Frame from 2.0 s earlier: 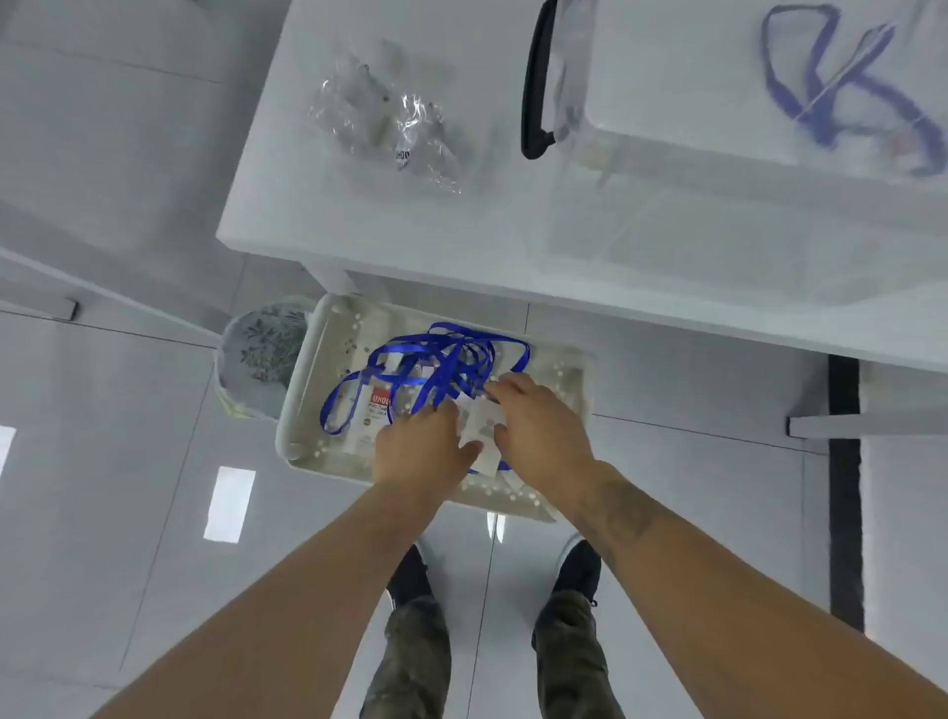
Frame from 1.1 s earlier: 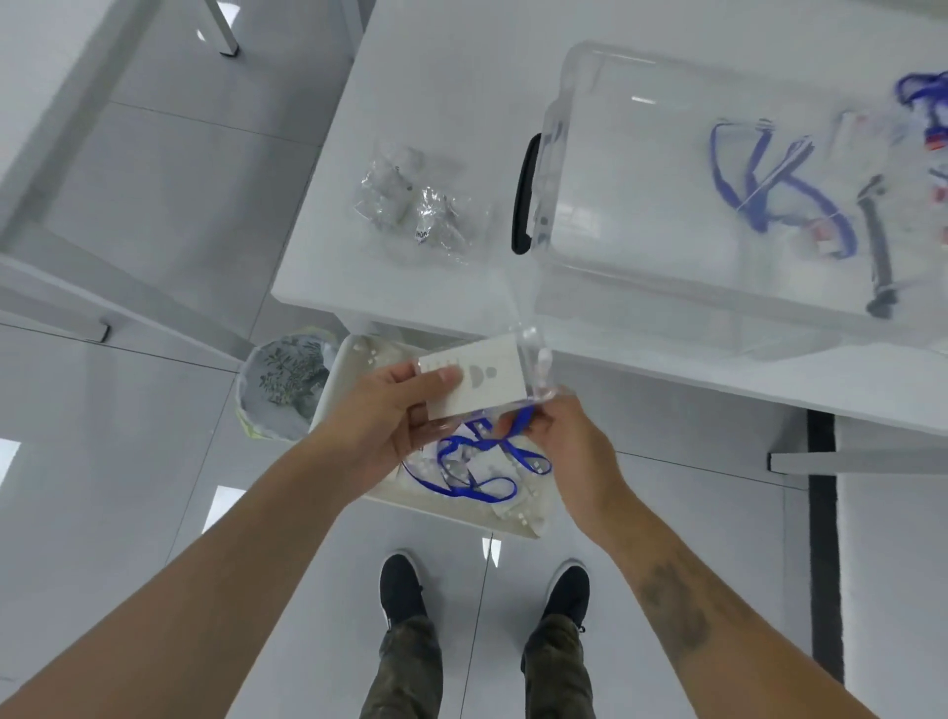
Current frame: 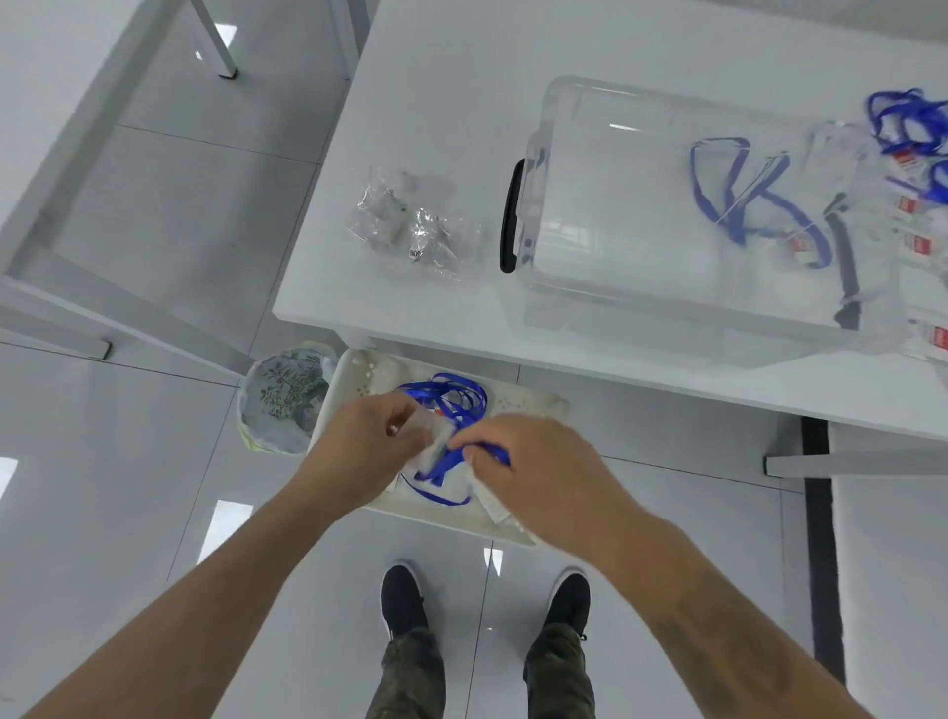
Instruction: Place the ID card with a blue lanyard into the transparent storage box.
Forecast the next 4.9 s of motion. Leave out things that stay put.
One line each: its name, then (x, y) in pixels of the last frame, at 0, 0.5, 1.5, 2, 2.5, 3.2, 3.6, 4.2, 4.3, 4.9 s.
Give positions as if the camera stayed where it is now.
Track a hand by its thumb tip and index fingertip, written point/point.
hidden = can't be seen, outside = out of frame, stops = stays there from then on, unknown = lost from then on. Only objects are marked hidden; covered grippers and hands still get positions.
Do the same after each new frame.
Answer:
ID card with blue lanyard: (431, 442) (452, 392) (722, 159) (624, 242) (617, 253) (593, 256) stops
ID card with blue lanyard: (493, 498) (493, 498) (493, 498) (493, 498) (493, 498) (493, 498) (493, 498) (471, 472) (472, 469) (447, 435)
left hand: (432, 428)/(422, 438) (430, 382)/(427, 381) (648, 133)/(672, 109) (617, 197)/(633, 190) (610, 216)/(618, 212) (505, 224)/(533, 217) (409, 435)/(419, 426) (447, 466)/(446, 454) (452, 466)/(451, 454) (423, 445)/(419, 442)
right hand: (471, 439)/(447, 443) (458, 481)/(482, 526) (780, 132)/(801, 174) (626, 232)/(649, 251) (625, 245)/(665, 245) (645, 213)/(646, 232) (490, 457)/(482, 450) (477, 471)/(488, 424) (476, 467)/(485, 429) (494, 436)/(491, 428)

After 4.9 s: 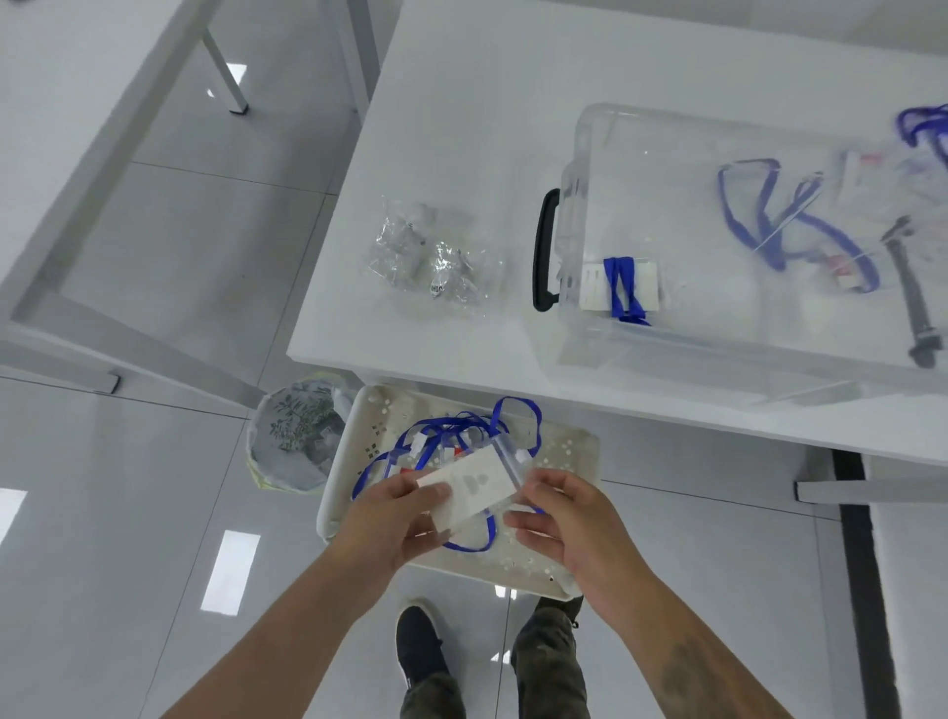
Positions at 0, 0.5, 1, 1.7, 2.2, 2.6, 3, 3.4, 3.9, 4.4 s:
ID card with blue lanyard: (472, 482) (491, 454) (467, 491) (448, 455) (486, 403) (607, 386) (740, 234) (691, 303) (705, 290) (708, 290)
left hand: (448, 495)/(443, 492) (461, 455)/(463, 459) (458, 467)/(468, 463) (437, 431)/(441, 436) (448, 401)/(446, 400) (580, 351)/(591, 327) (697, 200)/(717, 184) (652, 278)/(649, 272) (691, 249)/(687, 251) (540, 256)/(547, 291)
right hand: (526, 485)/(521, 476) (468, 493)/(467, 502) (484, 473)/(481, 471) (478, 449)/(463, 461) (469, 540)/(447, 526) (687, 351)/(701, 325) (797, 176)/(795, 162) (767, 265)/(744, 252) (809, 273)/(785, 257) (657, 355)/(642, 361)

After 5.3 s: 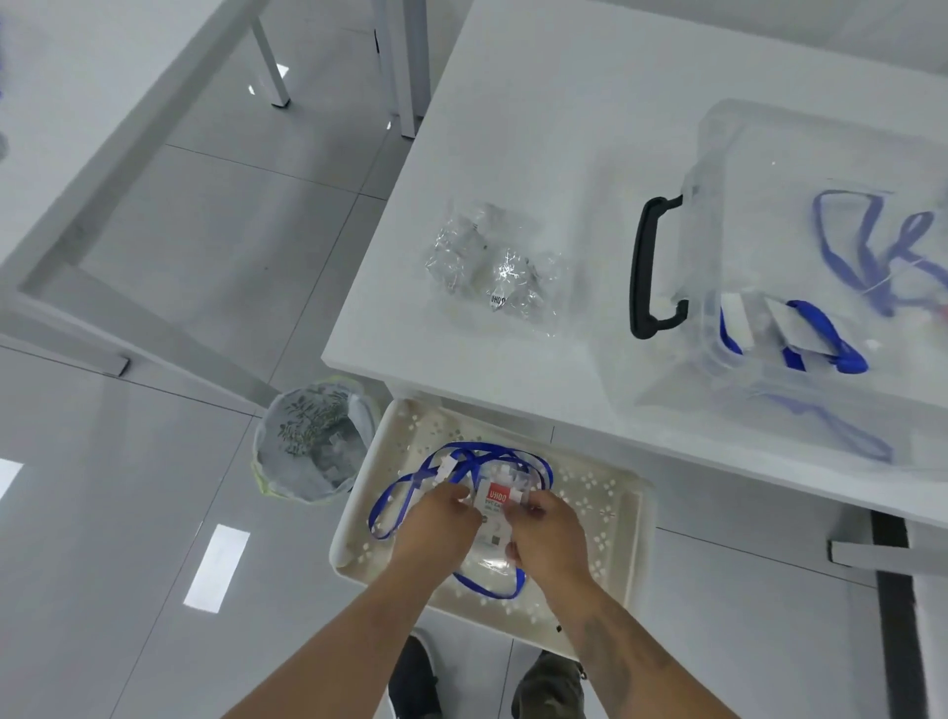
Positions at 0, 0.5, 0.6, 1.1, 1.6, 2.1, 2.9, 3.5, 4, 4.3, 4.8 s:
ID card with blue lanyard: (495, 519) (493, 486) (507, 491) (501, 500) (536, 462) (636, 526) outside (841, 400) (846, 412) stops
left hand: (468, 513)/(466, 490) (469, 487)/(472, 480) (481, 490)/(490, 487) (499, 476)/(503, 480) (506, 448)/(500, 454) (584, 500)/(561, 486) outside (762, 361)/(766, 378) outside (678, 366)/(714, 350) (429, 548)/(422, 501)
right hand: (511, 505)/(508, 512) (581, 499)/(573, 471) (528, 503)/(539, 465) (528, 531)/(536, 537) (525, 557)/(529, 594) (668, 552)/(650, 547) outside (887, 372)/(873, 364) outside (935, 466)/(877, 471) (462, 532)/(461, 506)

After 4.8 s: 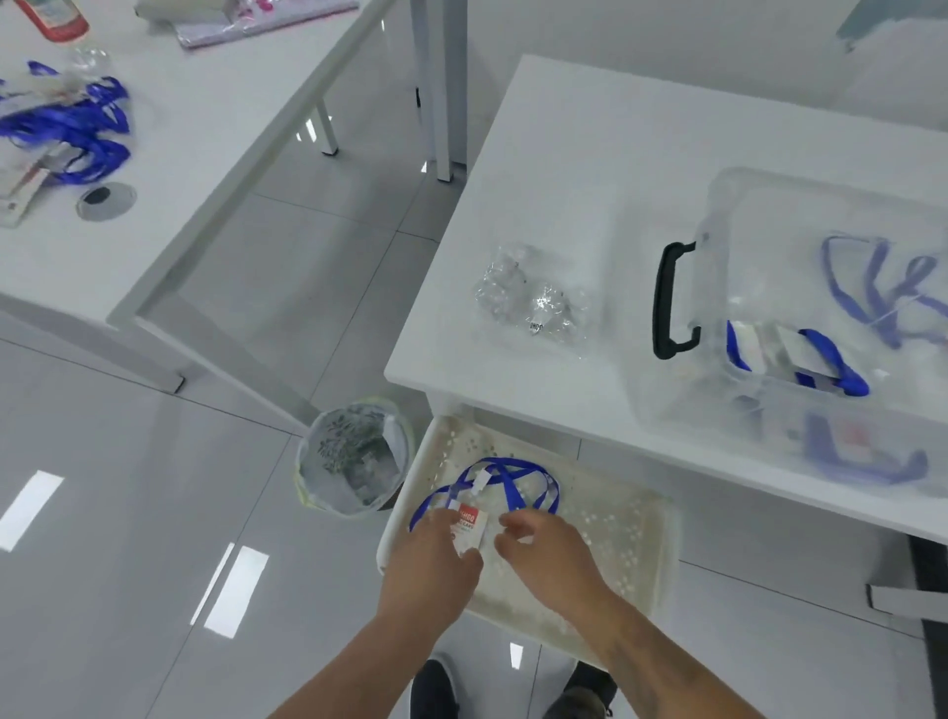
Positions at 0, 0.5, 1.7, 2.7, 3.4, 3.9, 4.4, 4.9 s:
ID card with blue lanyard: (467, 531) (472, 533) (680, 399) (637, 413) (886, 310) outside (754, 403) (749, 402)
left hand: (469, 545)/(461, 505) (469, 530)/(459, 495) (630, 356)/(622, 360) (581, 361)/(589, 355) (804, 247)/(803, 242) (902, 215)/(936, 195) (748, 330)/(750, 339) (886, 275)/(866, 265)
right hand: (498, 534)/(496, 512) (475, 506)/(478, 484) (588, 500)/(570, 509) (675, 515)/(670, 537) (946, 554)/(829, 522) outside (779, 377)/(781, 378) (893, 307)/(859, 288)

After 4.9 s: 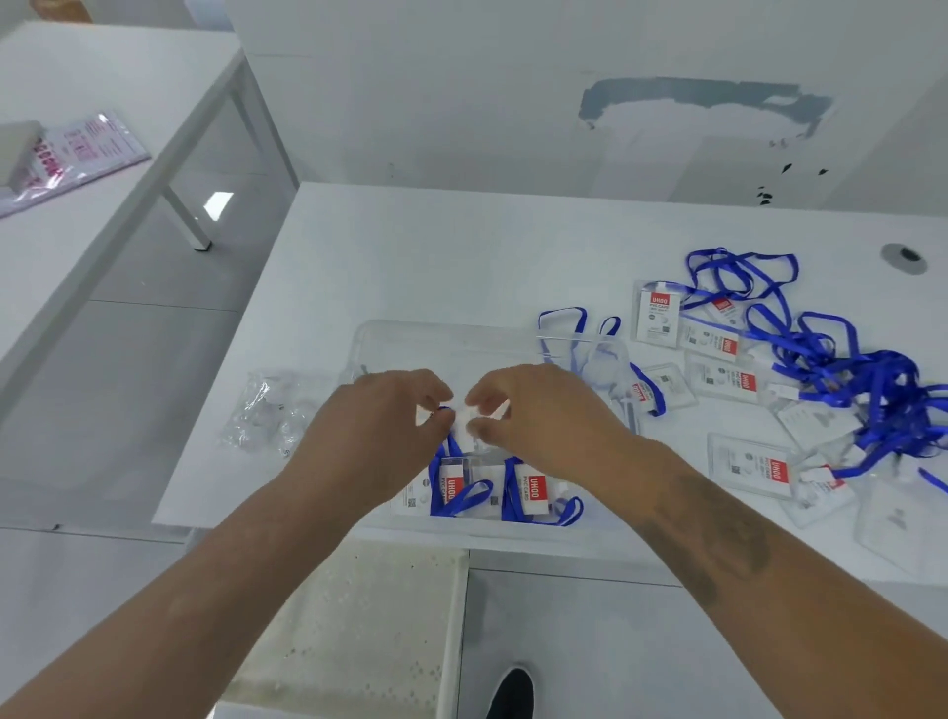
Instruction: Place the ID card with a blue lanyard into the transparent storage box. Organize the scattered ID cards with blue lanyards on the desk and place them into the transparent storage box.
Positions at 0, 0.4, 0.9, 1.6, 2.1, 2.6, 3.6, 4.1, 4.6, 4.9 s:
ID card with blue lanyard: (658, 314) (658, 314) (658, 314) (668, 305) (687, 295) (785, 234) (847, 225) (820, 212) (860, 290) (781, 270)
left hand: (447, 404)/(451, 391) (518, 423)/(515, 381) (792, 379)/(789, 345) (695, 308)/(661, 288) (710, 305)/(685, 282) (792, 230)/(803, 214) (850, 209)/(881, 200) (877, 187)/(872, 185) (917, 243)/(902, 251) (798, 255)/(794, 252)
right hand: (469, 421)/(466, 400) (598, 461)/(602, 393) (876, 420)/(861, 377) (725, 305)/(710, 292) (715, 276)/(719, 266) (841, 197)/(848, 185) (933, 230)/(931, 257) (880, 241)/(864, 256) (942, 205)/(936, 208) (901, 311)/(870, 342)

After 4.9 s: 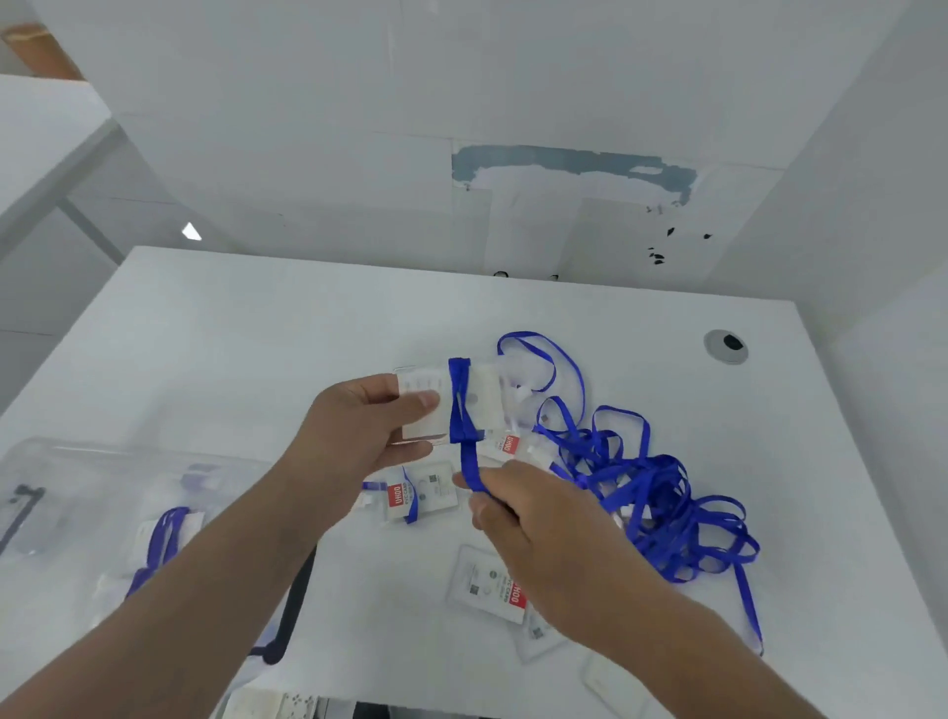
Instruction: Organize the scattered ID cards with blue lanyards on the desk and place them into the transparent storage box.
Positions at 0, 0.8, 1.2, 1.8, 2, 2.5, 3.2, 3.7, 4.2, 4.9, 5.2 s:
ID card with blue lanyard: (456, 400) (190, 514) (193, 542) (234, 534) (234, 534) (234, 534) hidden hidden hidden hidden hidden
ID card with blue lanyard: (505, 443) (505, 443) (505, 443) (505, 443) (505, 443) (505, 443) (497, 442) (495, 390) (490, 308) (493, 390) (488, 304)
left hand: (435, 398)/(437, 393) (111, 510)/(127, 507) (127, 527)/(133, 521) (167, 514)/(176, 496) (147, 469)/(153, 476) (443, 432)/(448, 417) (479, 460)/(487, 419) (463, 378)/(468, 372) (449, 325)/(455, 319) (454, 350)/(466, 350) (448, 325)/(451, 320)
right hand: (476, 484)/(471, 507) (186, 491)/(189, 484) (224, 519)/(211, 523) (182, 476)/(192, 467) (311, 457)/(313, 444) (489, 465)/(495, 440) (497, 456)/(502, 429) (539, 385)/(527, 381) (531, 367)/(514, 362) (513, 359)/(521, 345) (519, 353)/(497, 364)

